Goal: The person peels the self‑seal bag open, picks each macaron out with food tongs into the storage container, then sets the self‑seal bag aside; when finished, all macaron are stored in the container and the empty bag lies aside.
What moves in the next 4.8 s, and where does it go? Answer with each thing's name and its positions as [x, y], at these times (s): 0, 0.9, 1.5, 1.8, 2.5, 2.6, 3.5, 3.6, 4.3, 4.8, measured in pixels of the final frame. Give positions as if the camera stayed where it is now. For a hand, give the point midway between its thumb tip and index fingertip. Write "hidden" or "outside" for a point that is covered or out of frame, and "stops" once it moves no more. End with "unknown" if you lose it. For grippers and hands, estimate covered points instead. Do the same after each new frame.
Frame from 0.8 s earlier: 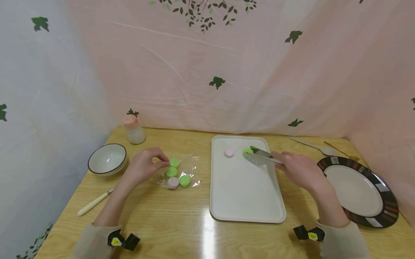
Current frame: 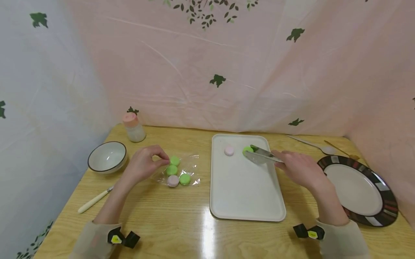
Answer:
metal food tongs: [270, 155] [265, 148] [220, 162] [215, 165] [210, 169] [209, 171] [206, 176] [207, 175] [208, 175] [226, 166]
green macaron: [185, 179] [185, 179] [185, 179] [185, 179] [185, 179] [185, 179] [183, 179] [184, 178] [186, 176] [203, 167]
right hand: [274, 161] [269, 154] [225, 166] [220, 167] [215, 172] [215, 174] [212, 178] [213, 177] [214, 177] [232, 170]

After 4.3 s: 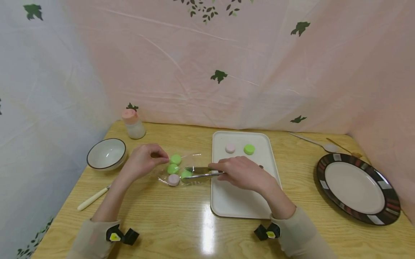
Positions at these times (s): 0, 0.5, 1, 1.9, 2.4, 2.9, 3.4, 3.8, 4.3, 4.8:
metal food tongs: [209, 173] [227, 164] [258, 164] [255, 166] [255, 166] [255, 166] [252, 161] [250, 156] [217, 158] [210, 164]
green macaron: [186, 174] [203, 165] [235, 161] [231, 164] [231, 164] [232, 164] [231, 163] stops
right hand: [215, 175] [234, 168] [265, 168] [261, 170] stops

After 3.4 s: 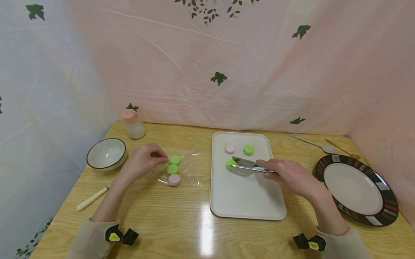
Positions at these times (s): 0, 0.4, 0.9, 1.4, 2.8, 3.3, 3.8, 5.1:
metal food tongs: [252, 161] [249, 157] [217, 159] [210, 165] [202, 158] [204, 158] [205, 159] [262, 160]
green macaron: [174, 160] [174, 160] [174, 160] [174, 160] [180, 157] [182, 158] [184, 159] [238, 155]

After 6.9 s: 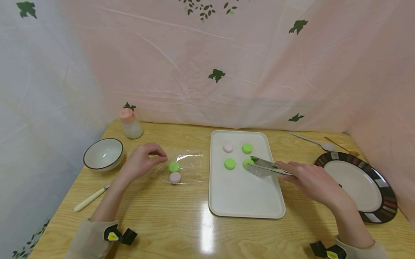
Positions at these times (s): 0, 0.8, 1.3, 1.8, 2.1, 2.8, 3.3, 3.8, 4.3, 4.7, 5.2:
metal food tongs: [272, 167] [272, 167] [249, 160] [214, 163] [204, 164] [197, 165] [200, 162] [201, 162] [202, 161] [236, 160] [258, 180]
green macaron: [174, 167] [174, 167] [174, 167] [174, 167] [174, 167] [175, 166] [179, 165] [179, 164] [180, 164] [212, 157] [232, 177]
right hand: [279, 172] [280, 171] [255, 164] [221, 167] [212, 169] [203, 168] [207, 167] [207, 167] [209, 166] [242, 165] [267, 183]

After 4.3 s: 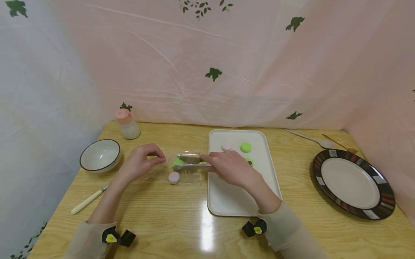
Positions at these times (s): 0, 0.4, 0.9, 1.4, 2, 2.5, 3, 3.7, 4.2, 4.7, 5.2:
metal food tongs: [200, 161] [234, 159] [256, 179] [253, 183] [254, 183] [254, 182] [238, 163] [211, 166] [202, 170] [197, 173] [195, 173]
green macaron: [178, 164] [209, 157] [230, 177] [228, 182] stops
right hand: [207, 166] [240, 164] [265, 182] [261, 186] [261, 187] [264, 185] [244, 166] [216, 168] [208, 172] [204, 173] [202, 175]

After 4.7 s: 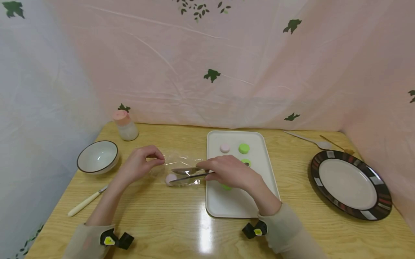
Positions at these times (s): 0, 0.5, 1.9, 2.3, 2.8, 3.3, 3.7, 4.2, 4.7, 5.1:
metal food tongs: [195, 174] [193, 174] [197, 169] [197, 169] [204, 165] [258, 167] [273, 181] stops
clear self-seal bag: [176, 169] [176, 169] [177, 166] [177, 166] [176, 163] [173, 162] stops
pink macaron: [171, 179] [169, 179] [176, 171] [176, 171] [182, 167] [233, 164] [247, 180] [246, 184] stops
right hand: [202, 175] [200, 176] [204, 173] [203, 172] [212, 170] [267, 172] [282, 185] [280, 188] stops

